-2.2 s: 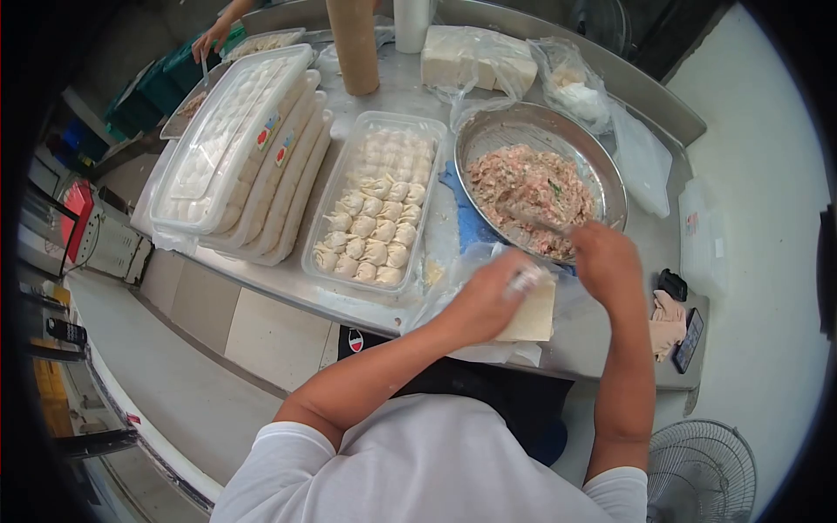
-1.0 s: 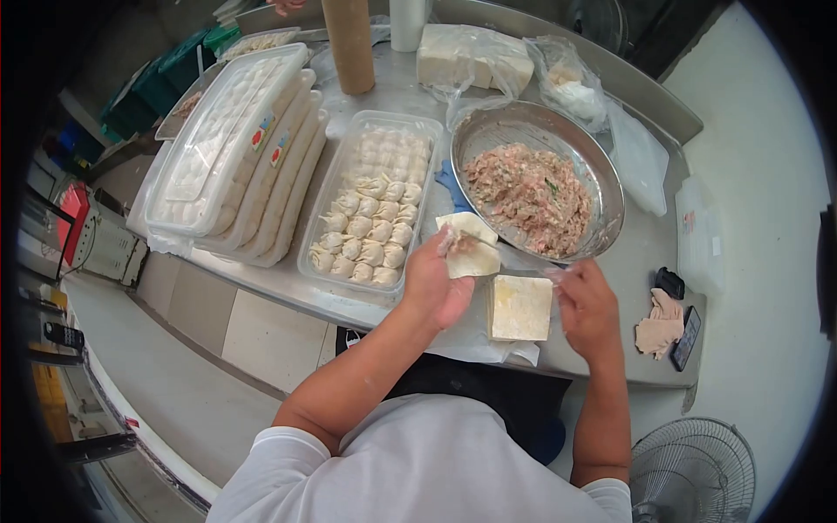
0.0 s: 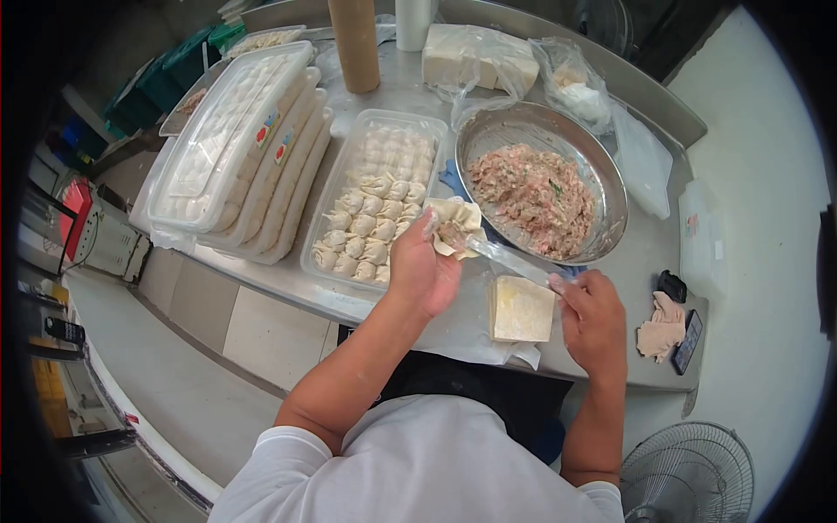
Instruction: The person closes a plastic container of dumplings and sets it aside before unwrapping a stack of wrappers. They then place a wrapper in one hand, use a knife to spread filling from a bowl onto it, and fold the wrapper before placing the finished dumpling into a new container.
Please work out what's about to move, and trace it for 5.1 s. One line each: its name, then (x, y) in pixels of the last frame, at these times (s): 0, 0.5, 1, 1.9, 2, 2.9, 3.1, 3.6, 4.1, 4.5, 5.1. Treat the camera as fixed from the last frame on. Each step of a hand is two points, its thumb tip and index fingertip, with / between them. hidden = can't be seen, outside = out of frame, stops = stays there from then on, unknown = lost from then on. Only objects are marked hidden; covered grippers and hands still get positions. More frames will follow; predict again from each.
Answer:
metal knife: (515, 263) (529, 255) (579, 271) (579, 240) (581, 245) (556, 259) (552, 249) (560, 253) (592, 237) (575, 265) (540, 276)
dumpling wrapper: (454, 226) (488, 219) (483, 234) (350, 176) (364, 175) (379, 186) stops
dumpling wrapper: (523, 310) (523, 310) (523, 310) (523, 310) (523, 310) (523, 310) (523, 310) (535, 321) (538, 318) (501, 254) (472, 229)
left hand: (433, 203)/(460, 196) (468, 214)/(472, 198) (502, 240)/(498, 223) (349, 186)/(361, 165) (349, 181)/(372, 158) (524, 339)/(535, 321) (527, 333)/(532, 321) (521, 337)/(529, 322) (526, 332)/(533, 320) (478, 224)/(498, 213) (456, 209)/(469, 195)
right hand: (569, 297)/(559, 276) (575, 301)/(571, 277) (581, 302)/(582, 295) (534, 299)/(530, 282) (538, 300)/(535, 282) (579, 270)/(577, 268) (584, 257)/(587, 256) (589, 260)/(592, 260) (592, 271)/(591, 255) (566, 294)/(569, 280) (572, 323)/(567, 301)

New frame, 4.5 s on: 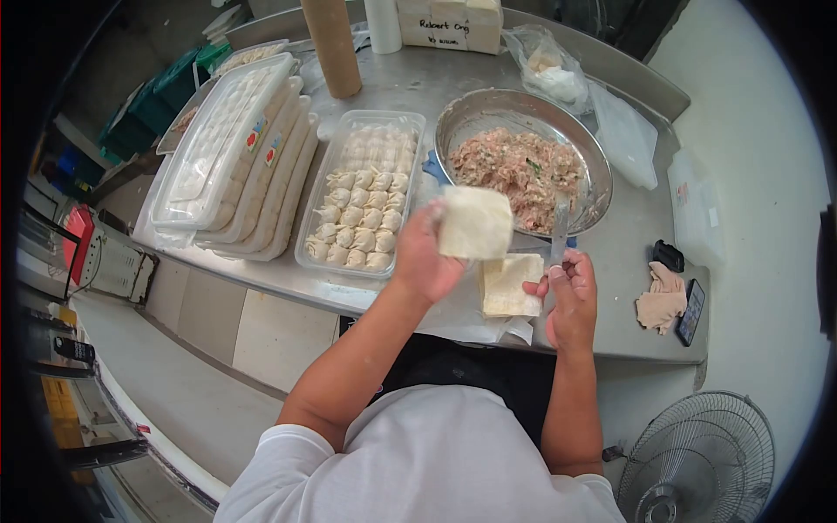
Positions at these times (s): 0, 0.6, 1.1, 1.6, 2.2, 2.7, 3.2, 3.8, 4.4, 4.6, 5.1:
metal knife: (558, 235) (521, 245) (503, 221) (570, 204) (507, 221) (549, 202) (504, 224) (535, 237) (564, 226) (557, 224) (563, 216)
dumpling wrapper: (475, 222) (445, 203) (455, 191) (440, 184) (445, 194) (447, 188) (454, 195) (463, 213) (488, 259) (392, 155) (396, 160)
left hand: (455, 201)/(475, 190) (433, 189)/(446, 176) (439, 175)/(451, 164) (412, 165)/(434, 156) (425, 171)/(451, 163) (411, 169)/(439, 156) (414, 165)/(450, 156) (485, 213)/(480, 201) (482, 263)/(507, 241) (397, 165)/(407, 146) (387, 164)/(406, 145)
right hand: (553, 265)/(555, 250) (559, 290)/(551, 267) (556, 261)/(542, 239) (602, 222)/(595, 209) (560, 253)/(550, 238) (588, 224)/(582, 210) (551, 256)/(542, 237) (572, 274)/(573, 261) (522, 265)/(520, 249) (525, 277)/(525, 262) (579, 253)/(574, 227)

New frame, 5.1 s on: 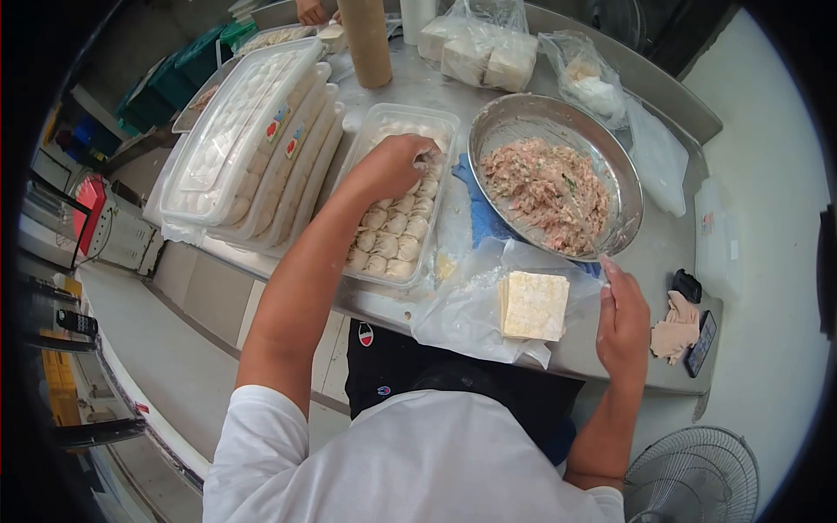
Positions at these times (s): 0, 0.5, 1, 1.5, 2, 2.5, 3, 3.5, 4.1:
metal knife: (596, 243) (536, 212) (583, 222) (548, 226) (542, 248) (553, 244) (566, 271) (627, 252) (610, 277)
dumpling wrapper: (536, 306) (540, 301) (529, 255) (440, 214) (476, 215) (498, 201) (508, 235) (555, 281) (401, 150)
left hand: (417, 165)/(437, 147) (541, 331)/(554, 311) (512, 235)/(520, 229) (419, 197)/(434, 185) (458, 188)/(486, 180) (467, 189)/(488, 178) (505, 240)/(510, 216) (565, 282)/(577, 234) (402, 157)/(408, 137)
right hand: (607, 283)/(606, 256) (569, 233)/(565, 229) (609, 243)/(604, 227) (581, 243)/(578, 231) (587, 284)/(581, 265) (593, 285)/(588, 261) (611, 308)/(610, 286) (569, 283)/(560, 269) (568, 306)/(568, 292)

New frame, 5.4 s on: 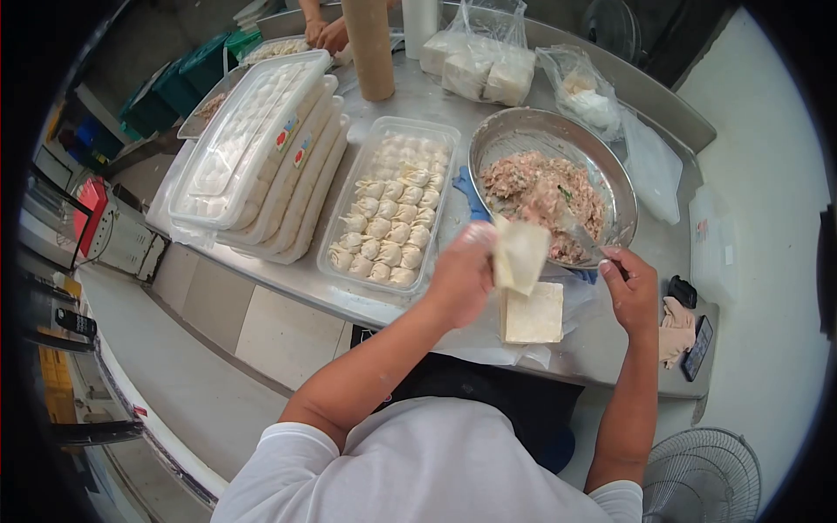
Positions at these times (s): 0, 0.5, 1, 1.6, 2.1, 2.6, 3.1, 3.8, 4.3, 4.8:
metal knife: (588, 242) (536, 250) (557, 245) (572, 250) (586, 244) (576, 247) (549, 236) (540, 218) (529, 250) (542, 242)
dumpling wrapper: (519, 255) (492, 213) (513, 201) (490, 232) (515, 286) (392, 166) (395, 172) stops
dumpling wrapper: (534, 314) (534, 314) (534, 314) (534, 314) (534, 314) (534, 314) (534, 314) (451, 231) (475, 214) (495, 208)
left hand: (498, 235)/(509, 228) (487, 198)/(499, 187) (460, 187)/(489, 177) (517, 239)/(513, 231) (503, 285)/(530, 265) (392, 173)/(411, 157) (524, 318)/(542, 296) (418, 207)/(439, 195) (455, 187)/(483, 181) (462, 204)/(481, 186)
right hand: (602, 266)/(600, 250) (577, 292)/(573, 271) (593, 285)/(589, 262) (559, 296)/(560, 289) (547, 280)/(537, 266) (554, 298)/(553, 282) (581, 258)/(574, 247) (563, 237)/(560, 223) (568, 284)/(562, 265) (586, 283)/(582, 262)

